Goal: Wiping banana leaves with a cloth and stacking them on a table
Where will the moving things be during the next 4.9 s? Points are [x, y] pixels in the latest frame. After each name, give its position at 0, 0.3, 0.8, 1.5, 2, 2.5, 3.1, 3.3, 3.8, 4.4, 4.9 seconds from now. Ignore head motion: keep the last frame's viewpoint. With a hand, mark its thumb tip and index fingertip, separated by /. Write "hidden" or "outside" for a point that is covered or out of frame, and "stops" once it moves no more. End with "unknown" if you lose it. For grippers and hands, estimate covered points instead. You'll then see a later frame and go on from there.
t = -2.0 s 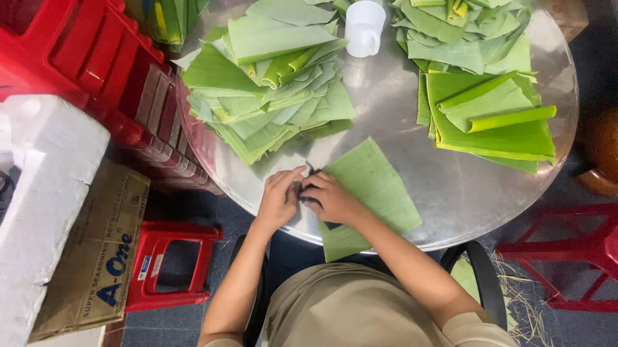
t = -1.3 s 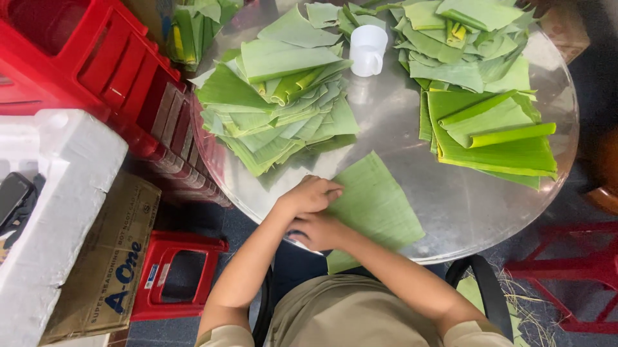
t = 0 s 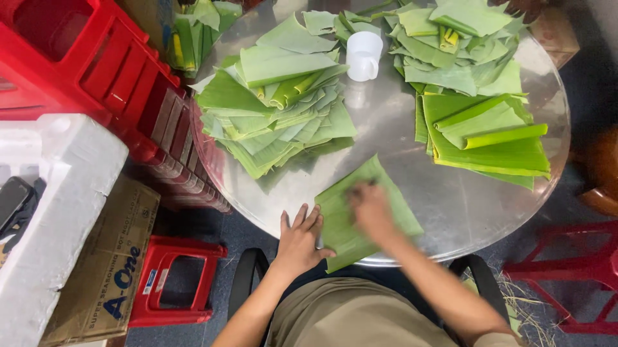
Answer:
dark blue cloth: [365, 193] [348, 207] [380, 186] [369, 163] [352, 167] [327, 173] [333, 223] [324, 244] [338, 244] [345, 245] [343, 182]
square banana leaf piece: [367, 212] [367, 212] [368, 213] [355, 188] [356, 188] [366, 188] stops
left hand: [336, 256]/[321, 218] [336, 255]/[321, 217] [335, 251]/[321, 214] [332, 222]/[319, 190] [332, 226]/[318, 191] [333, 228]/[319, 192] [327, 248]/[319, 191] [315, 240]/[318, 193] [333, 243]/[318, 191] [331, 243]/[318, 186] [339, 248]/[318, 190]
right hand: [344, 196]/[346, 186] [344, 222]/[336, 210] [367, 172]/[367, 166] [359, 159]/[363, 138] [345, 161]/[343, 155] [321, 181]/[320, 172] [327, 237]/[325, 226] [318, 259]/[318, 251] [330, 226]/[333, 215] [342, 255]/[341, 234] [343, 182]/[342, 166]

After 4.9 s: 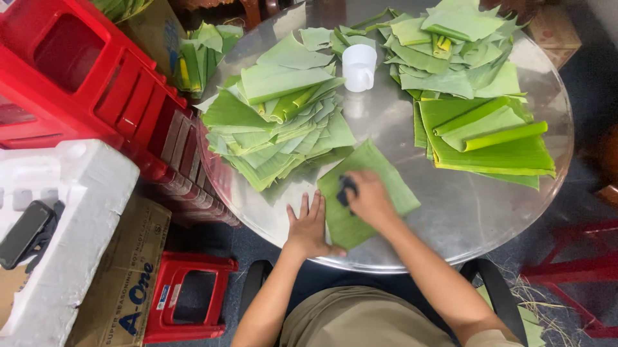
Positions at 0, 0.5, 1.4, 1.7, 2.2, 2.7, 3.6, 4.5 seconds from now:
dark blue cloth: [347, 191] [388, 188] [360, 189] [355, 167] [421, 184] [547, 227] [382, 212] [358, 224]
square banana leaf piece: [367, 195] [360, 196] [367, 197] [365, 199] [366, 195] [406, 224] [378, 209] [390, 207]
left hand: [347, 256]/[322, 200] [346, 261]/[323, 200] [351, 260]/[325, 202] [349, 261]/[326, 203] [350, 258]/[346, 235] [357, 247]/[375, 247] [321, 190]/[319, 187] [376, 177]/[361, 175]
right hand: [347, 190]/[345, 175] [388, 193]/[388, 182] [360, 188]/[355, 177] [352, 172]/[353, 164] [418, 188]/[421, 175] [530, 200]/[515, 198] [377, 211]/[377, 196] [356, 227]/[351, 217]

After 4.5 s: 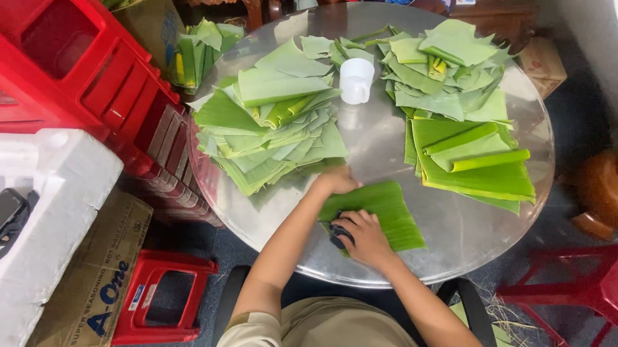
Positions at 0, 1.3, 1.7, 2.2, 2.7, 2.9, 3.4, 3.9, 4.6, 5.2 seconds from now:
dark blue cloth: [341, 232] [305, 190] [379, 169] [349, 182] [354, 202] [333, 220] [345, 230] [351, 205] [515, 247] [510, 250]
square banana leaf piece: [375, 217] [372, 210] [355, 209] [360, 210] [361, 207] [364, 205] [363, 206] [363, 207] [362, 195] [366, 129]
left hand: [363, 187]/[349, 183] [310, 208]/[307, 206] [306, 204]/[306, 206] [294, 201]/[302, 186] [330, 231]/[316, 200] [320, 232]/[315, 205] [339, 255]/[333, 243] [348, 259]/[340, 239] [337, 213]/[348, 206] [348, 111]/[355, 119]
right hand: [339, 235]/[335, 225] [304, 200]/[301, 188] [376, 172]/[378, 161] [351, 186]/[343, 177] [355, 207]/[347, 194] [333, 231]/[325, 217] [345, 239]/[339, 222] [352, 212]/[342, 202] [528, 236]/[531, 236] [520, 238]/[524, 232]

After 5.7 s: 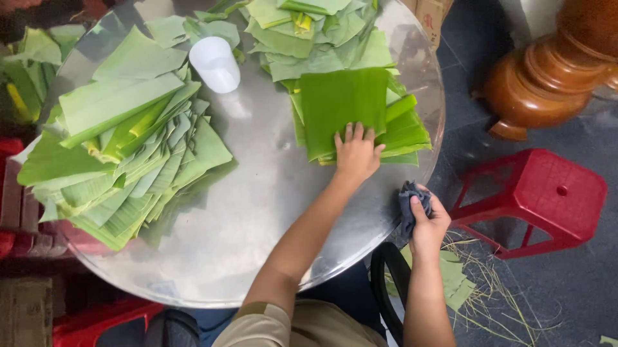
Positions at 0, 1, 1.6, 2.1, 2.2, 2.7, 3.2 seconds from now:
dark blue cloth: [412, 205] [365, 205] [375, 208] [228, 253] [218, 251] [203, 214] [217, 209]
square banana leaf piece: [118, 106] [111, 94] [154, 164] [245, 213] [246, 215] [240, 210] [243, 217]
left hand: [382, 147]/[370, 131] [96, 132]/[98, 121] [185, 235]/[187, 226] [237, 273]/[227, 262] [235, 277]/[188, 238] [237, 279]/[182, 234] [234, 285]/[181, 225]
right hand: [414, 196]/[420, 187] [365, 198]/[369, 188] [372, 201]/[377, 190] [225, 253]/[215, 241] [222, 252]/[206, 241] [206, 216]/[200, 204] [222, 215]/[210, 204]

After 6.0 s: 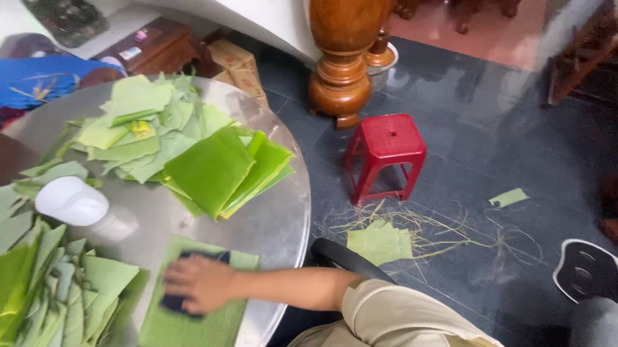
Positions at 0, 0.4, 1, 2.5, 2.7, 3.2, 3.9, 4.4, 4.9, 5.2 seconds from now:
dark blue cloth: [193, 281] [204, 334] [222, 340] [174, 272] [184, 237] [305, 177] [168, 321] [191, 336] [177, 293] [174, 276]
square banana leaf piece: hidden [201, 294] [194, 296] [194, 317] [196, 309] [214, 323] [210, 291] [203, 291] stops
right hand: [181, 308]/[165, 291] outside outside [168, 303]/[145, 291] [168, 253]/[155, 250] [322, 161]/[304, 145] [167, 320]/[156, 319] outside [164, 326]/[152, 320] [155, 315]/[138, 299]

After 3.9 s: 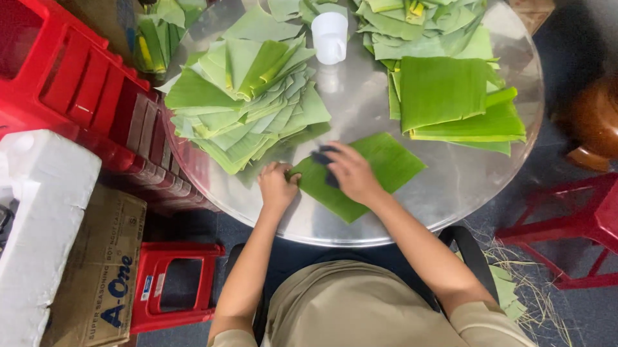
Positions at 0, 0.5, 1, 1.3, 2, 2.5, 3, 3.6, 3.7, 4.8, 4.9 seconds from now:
dark blue cloth: [330, 166] [329, 188] [340, 155] [347, 143] [340, 204] [372, 192] [412, 170] [431, 182] [429, 182] [423, 180] [424, 180]
square banana leaf piece: [359, 175] [362, 170] [360, 172] [357, 173] [356, 167] [357, 171] [352, 173] [416, 113] [446, 95] [449, 81] [449, 81]
left hand: [299, 178]/[293, 172] [321, 143]/[318, 129] [309, 156]/[311, 152] [292, 194]/[296, 191] [293, 190]/[295, 188] [296, 186]/[293, 176] [302, 188]/[305, 180] [361, 81]/[367, 82] [390, 57]/[397, 54] [260, 76]/[256, 79] [252, 80]/[250, 75]
right hand: [330, 165]/[325, 157] [312, 207]/[307, 200] [318, 167]/[315, 156] [318, 155]/[317, 137] [326, 221]/[318, 196] [347, 213]/[342, 184] [391, 178]/[387, 158] [424, 189]/[412, 184] [422, 190]/[409, 185] [415, 185]/[404, 184] [416, 184]/[405, 183]

